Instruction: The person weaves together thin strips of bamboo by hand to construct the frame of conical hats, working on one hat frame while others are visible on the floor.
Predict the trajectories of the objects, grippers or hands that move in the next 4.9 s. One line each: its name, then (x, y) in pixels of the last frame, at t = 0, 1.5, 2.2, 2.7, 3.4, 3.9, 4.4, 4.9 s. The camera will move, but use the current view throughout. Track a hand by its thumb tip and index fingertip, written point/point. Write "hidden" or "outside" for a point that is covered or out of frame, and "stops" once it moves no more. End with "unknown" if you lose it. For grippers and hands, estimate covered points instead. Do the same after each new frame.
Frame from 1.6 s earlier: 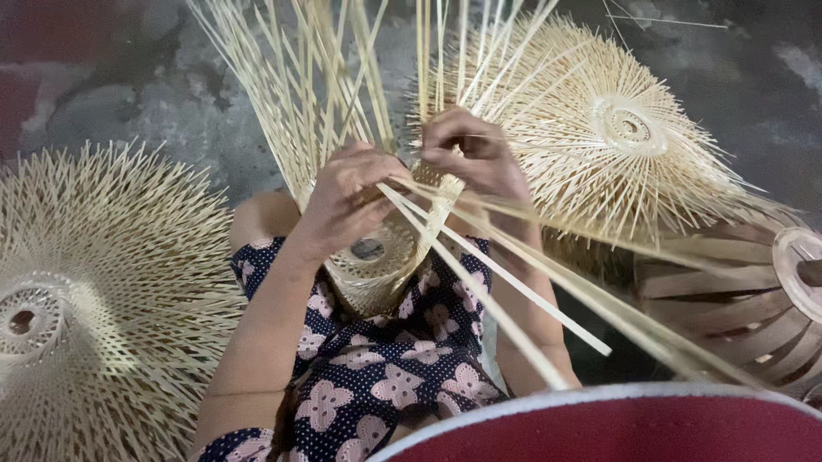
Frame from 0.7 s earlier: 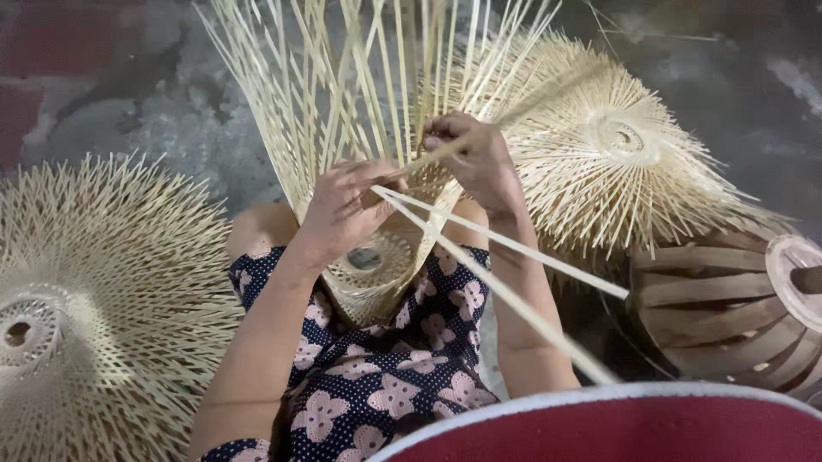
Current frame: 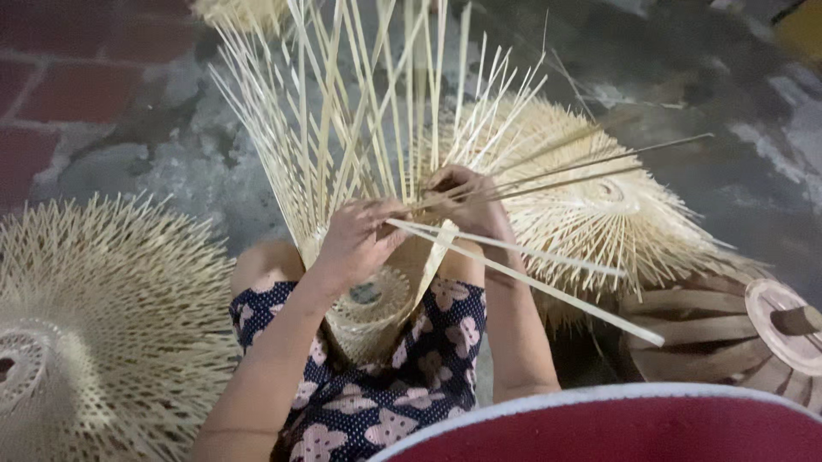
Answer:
partly woven bamboo hat frame with long loose strips: (379, 237) (381, 238) (395, 241) (378, 237) (380, 238) (378, 238) (373, 241) (378, 233)
left hand: (410, 231)/(408, 213) (353, 222)/(332, 190) (399, 238)/(383, 226) (406, 237)/(400, 234) (404, 220)/(399, 204) (387, 231)/(382, 219) (385, 207)/(382, 195) (372, 202)/(332, 158)
right hand: (427, 197)/(430, 194) (399, 206)/(395, 177) (440, 195)/(454, 164) (407, 206)/(406, 183) (413, 179)/(409, 170) (395, 202)/(392, 185) (434, 244)/(424, 240) (416, 170)/(421, 173)

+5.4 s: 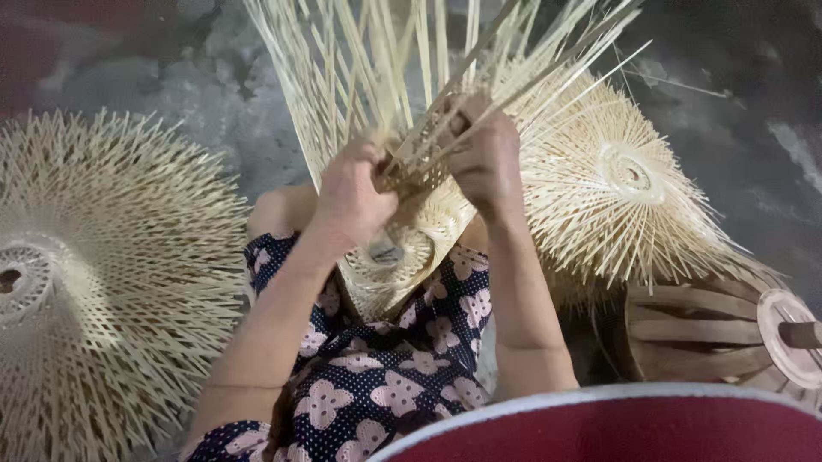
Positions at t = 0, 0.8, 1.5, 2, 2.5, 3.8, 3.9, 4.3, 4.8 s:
left hand: (394, 197)/(391, 141) (405, 154)/(409, 132) (384, 183)/(381, 170) (395, 174)/(391, 152) (411, 192)/(408, 179) (399, 177)/(398, 158) (405, 194)/(405, 178) (378, 156)/(356, 160) (403, 184)/(382, 162)
right hand: (453, 132)/(454, 114) (466, 187)/(462, 174) (441, 130)/(446, 128) (439, 164)/(439, 153) (408, 134)/(421, 112) (436, 156)/(431, 133) (430, 133)/(431, 98) (441, 127)/(436, 125) (433, 133)/(431, 116)

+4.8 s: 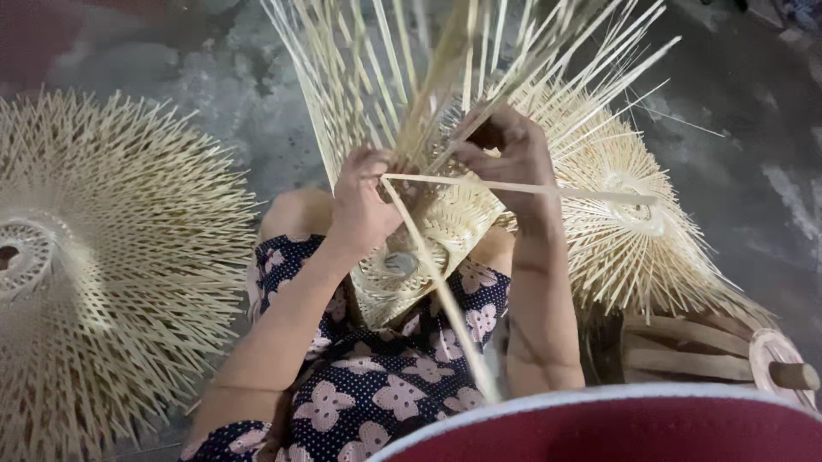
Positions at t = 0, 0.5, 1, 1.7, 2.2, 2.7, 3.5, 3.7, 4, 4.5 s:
left hand: (417, 192)/(400, 169) (385, 196)/(385, 182) (401, 178)/(396, 158) (377, 197)/(375, 165) (384, 178)/(386, 164) (357, 145)/(340, 116) (450, 198)/(440, 197) (444, 186)/(437, 176) (436, 186)/(427, 177) (441, 211)/(437, 195)
right hand: (455, 145)/(455, 128) (422, 162)/(425, 153) (444, 200)/(436, 190) (433, 138)/(433, 135) (427, 188)/(430, 189) (441, 128)/(436, 126) (500, 211)/(499, 198) (496, 209)/(501, 192) (513, 195)/(495, 182) (481, 192)/(494, 189)

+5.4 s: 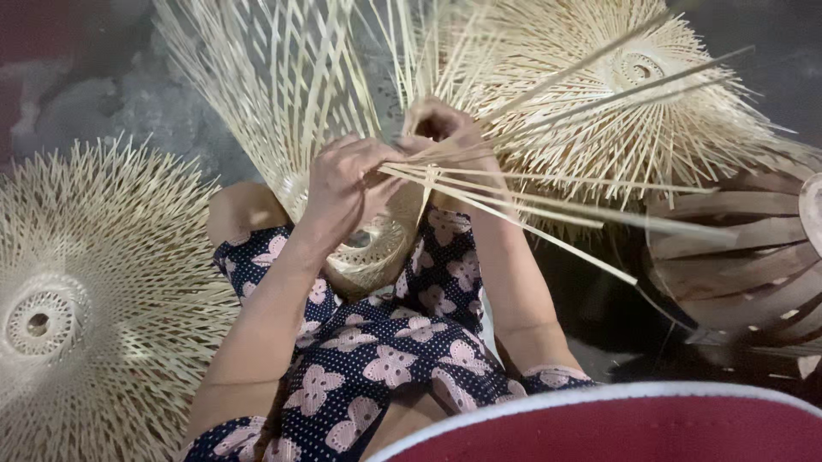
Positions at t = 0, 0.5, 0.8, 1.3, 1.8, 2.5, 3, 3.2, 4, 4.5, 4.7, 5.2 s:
left hand: (413, 175)/(408, 159) (403, 166)/(396, 144) (393, 157)/(380, 138) (404, 167)/(401, 152) (390, 172)/(385, 162) (395, 170)/(392, 167) (392, 176)/(388, 163) (392, 182)/(392, 161) (380, 154)/(374, 141) (376, 154)/(358, 129) (354, 144)/(297, 91) (309, 135)/(275, 127)
right hand: (396, 148)/(411, 144) (442, 161)/(435, 153) (457, 169)/(441, 162) (425, 130)/(450, 91) (450, 100)/(451, 69) (387, 147)/(397, 126) (418, 133)/(417, 112) (404, 114)/(409, 79) (418, 145)/(419, 139) (405, 94)/(413, 63) (414, 114)/(398, 90) (405, 105)/(408, 94)

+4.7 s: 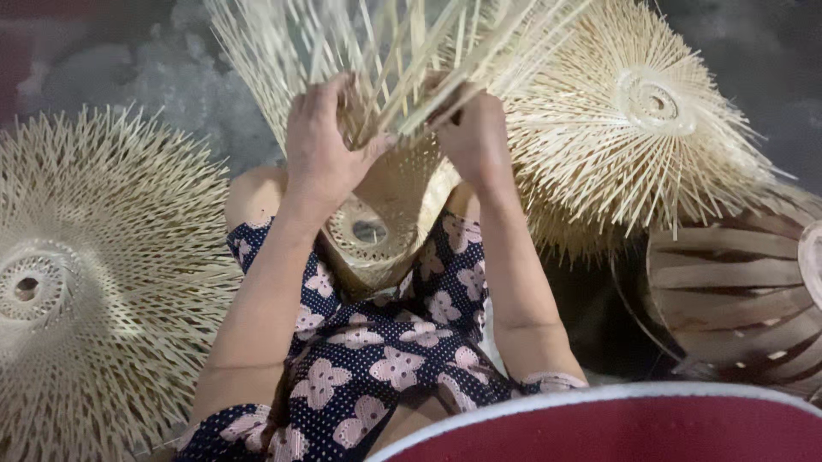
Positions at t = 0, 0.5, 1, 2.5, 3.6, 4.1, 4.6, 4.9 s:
partly woven bamboo hat frame with long loose strips: (383, 173) (380, 173) (380, 178) (377, 176) (361, 182) (369, 188) (380, 182) (386, 172)
left hand: (387, 142)/(341, 84) (349, 128)/(316, 116) (409, 167)/(404, 143) (399, 155)/(391, 145) (400, 160)/(399, 149) (410, 168)/(408, 159) (405, 163)/(399, 153) (400, 171)/(397, 159)
right hand: (446, 121)/(434, 96) (440, 110)/(445, 100) (435, 115)/(425, 103) (444, 167)/(439, 147) (425, 107)/(428, 89) (431, 137)/(430, 122) (443, 92)/(447, 59) (434, 108)/(436, 92)

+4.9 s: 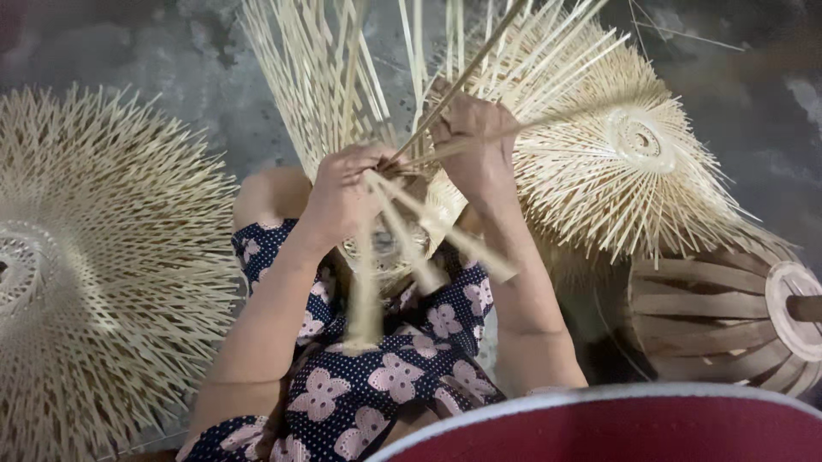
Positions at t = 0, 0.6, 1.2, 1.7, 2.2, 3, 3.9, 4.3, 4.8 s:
left hand: (404, 183)/(403, 172) (387, 168)/(391, 163) (390, 160)/(385, 150) (409, 178)/(420, 145) (380, 150)/(352, 124) (396, 179)/(393, 165) (369, 169)/(369, 163) (368, 173)/(370, 157) (389, 158)/(385, 151)
right hand: (440, 127)/(443, 113) (429, 144)/(427, 123) (464, 179)/(446, 158) (464, 116)/(431, 96) (439, 112)/(442, 96) (404, 142)/(411, 116) (419, 95)/(424, 66) (409, 114)/(411, 106) (435, 164)/(431, 157)

